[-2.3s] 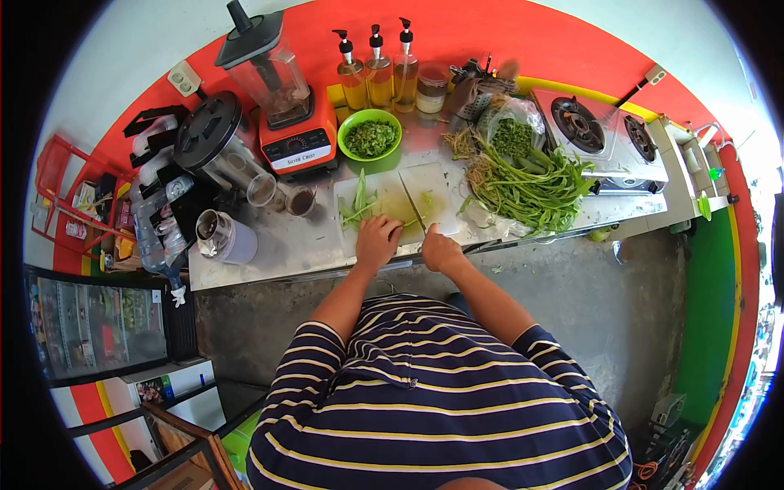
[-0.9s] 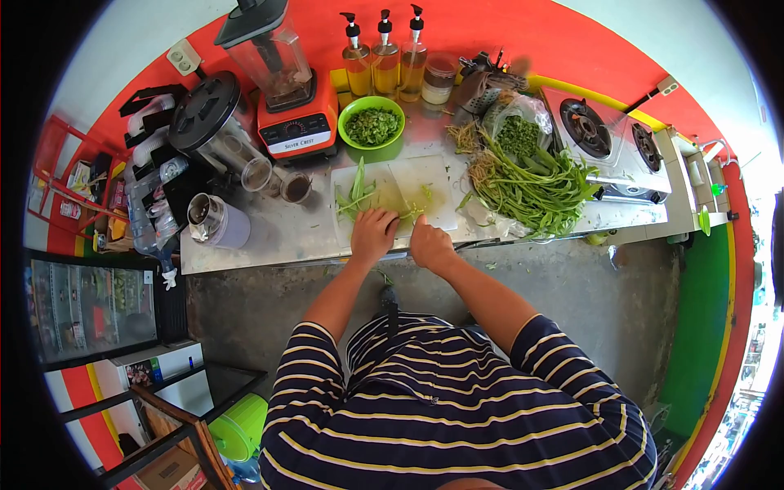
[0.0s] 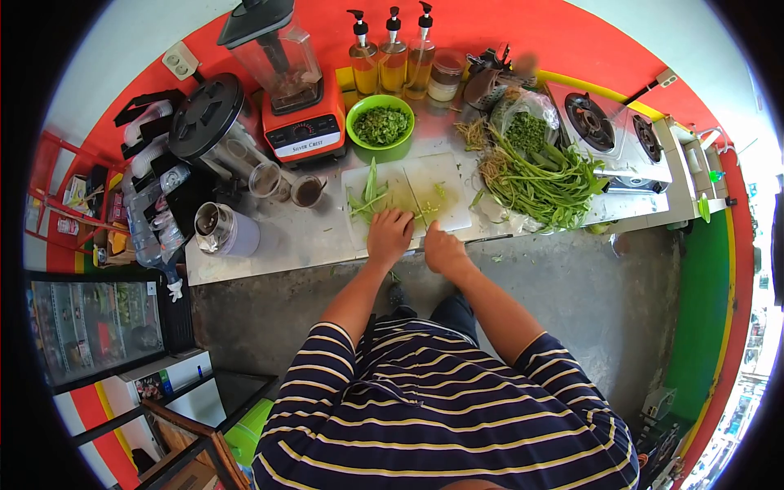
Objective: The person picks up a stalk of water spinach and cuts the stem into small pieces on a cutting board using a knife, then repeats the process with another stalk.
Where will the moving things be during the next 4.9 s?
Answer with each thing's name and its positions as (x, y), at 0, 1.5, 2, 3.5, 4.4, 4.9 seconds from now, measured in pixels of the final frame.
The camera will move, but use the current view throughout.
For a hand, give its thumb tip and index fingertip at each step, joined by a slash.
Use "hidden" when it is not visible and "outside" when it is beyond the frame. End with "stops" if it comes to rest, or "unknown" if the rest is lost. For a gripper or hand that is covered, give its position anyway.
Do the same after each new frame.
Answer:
kitchen knife: (416, 202) (434, 193) (428, 193) (422, 195) (418, 198) (419, 201)
left hand: (411, 218)/(411, 214) (428, 215)/(428, 209) (423, 214)/(419, 210) (417, 216)/(411, 213) (415, 217)/(409, 215) (408, 222)/(411, 218)
right hand: (433, 243)/(438, 229) (453, 231)/(455, 221) (443, 235)/(446, 223) (437, 234)/(441, 221) (433, 238)/(438, 227) (432, 242)/(438, 229)

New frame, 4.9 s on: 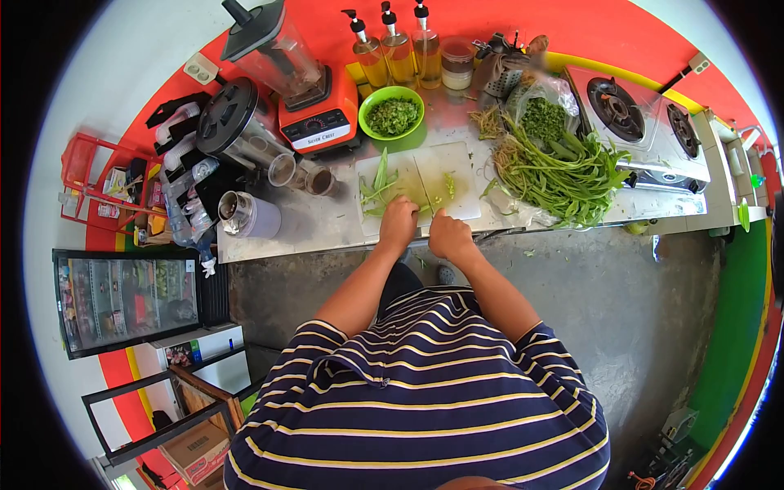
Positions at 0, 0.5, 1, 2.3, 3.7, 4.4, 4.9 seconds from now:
water spinach stalk: (418, 211) (417, 210) (416, 210) (433, 203) (430, 203) stops
left hand: (414, 210)/(417, 207) (410, 212)/(416, 209) (409, 213)/(414, 209) (429, 200)/(429, 197) (429, 203)/(427, 199) (422, 206)/(425, 204) (415, 210)/(424, 205)
right hand: (437, 231)/(444, 219) (437, 228)/(443, 217) (435, 230)/(441, 218) (450, 220)/(457, 205) (444, 226)/(450, 216) stops

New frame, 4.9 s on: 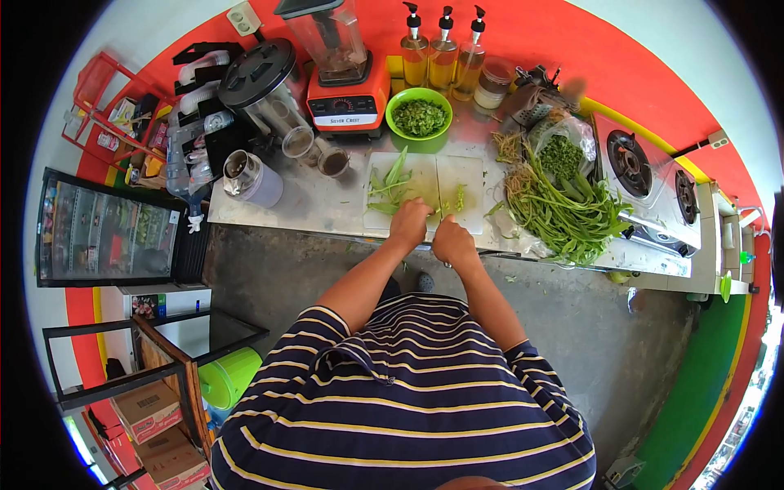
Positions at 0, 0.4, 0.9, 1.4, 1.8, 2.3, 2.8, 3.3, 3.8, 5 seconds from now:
kitchen knife: (439, 192) (438, 190) (437, 190) (434, 192) (430, 191) (427, 196) (428, 197) (426, 190) (427, 194) (433, 219)
left hand: (422, 214)/(431, 211) (422, 213)/(428, 211) (422, 212)/(427, 212) (422, 212)/(426, 212) (423, 213)/(424, 210) (422, 212)/(425, 209) (423, 212)/(423, 207) (423, 213)/(424, 209) (421, 212)/(423, 209) (372, 235)/(378, 223)
right hand: (441, 232)/(450, 224) (441, 233)/(450, 223) (443, 230)/(452, 219) (444, 233)/(451, 223) (439, 234)/(446, 222) (436, 237)/(443, 226) (434, 234)/(442, 223) (435, 237)/(443, 221) (432, 237)/(440, 224) (455, 244)/(461, 240)

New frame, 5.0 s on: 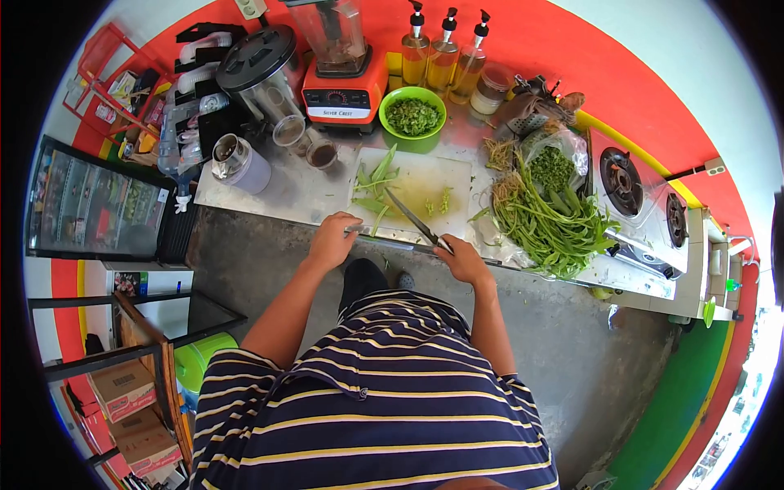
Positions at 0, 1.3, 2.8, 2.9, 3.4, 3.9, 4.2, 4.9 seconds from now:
kitchen knife: (415, 219) (439, 211) (429, 193) stops
water spinach stalk: (379, 219) (423, 215) (416, 215) (417, 216) (419, 214) (417, 214) stops
left hand: (353, 231)/(360, 219) (414, 214)/(422, 209) (406, 217)/(417, 217) (404, 215)/(415, 216) (411, 218)/(413, 218) (414, 216)/(412, 218) (401, 222)/(410, 218) (396, 224)/(407, 219)
right hand: (435, 246)/(442, 242) (445, 242)/(452, 242) (432, 229)/(440, 226) (432, 230)/(440, 226) (430, 226)/(438, 221) (428, 233)/(436, 227) stops

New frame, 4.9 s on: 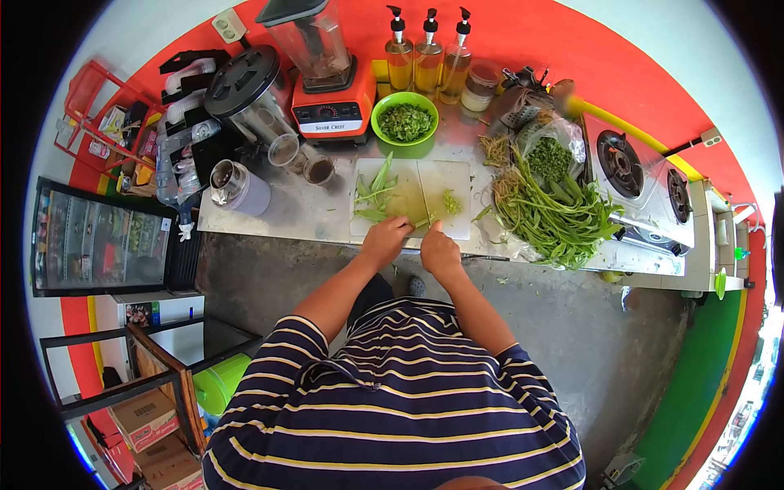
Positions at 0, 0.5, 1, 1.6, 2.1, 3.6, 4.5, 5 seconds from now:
right hand: (429, 239)/(438, 231) (430, 234)/(440, 224) (432, 236)/(440, 226) (427, 233)/(436, 220) (424, 236)/(435, 223) (421, 245)/(430, 227) (419, 246)/(428, 230) (419, 253)/(428, 237)

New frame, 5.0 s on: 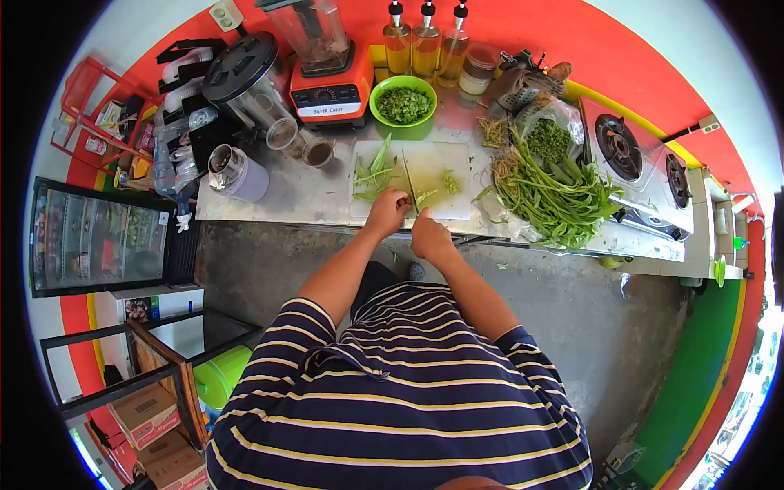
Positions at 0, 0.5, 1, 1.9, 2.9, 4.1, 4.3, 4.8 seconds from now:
kitchen knife: (410, 184) (406, 180) (406, 183) (416, 197) (454, 187) (434, 197) (430, 198) (427, 188)
water spinach stalk: hidden hidden hidden (376, 199) (367, 190) (408, 203) stops
left hand: (407, 204)/(406, 199) (407, 204)/(407, 201) (406, 203)/(406, 199) (358, 202)/(364, 192) (359, 191)/(357, 183) (396, 202)/(396, 195) stops
right hand: (419, 233)/(428, 217) (417, 228)/(425, 211) (417, 230)/(425, 212) (445, 225)/(442, 212) (479, 215)/(483, 220) (446, 225)/(455, 226) (437, 231)/(450, 228) (437, 226)/(449, 216)

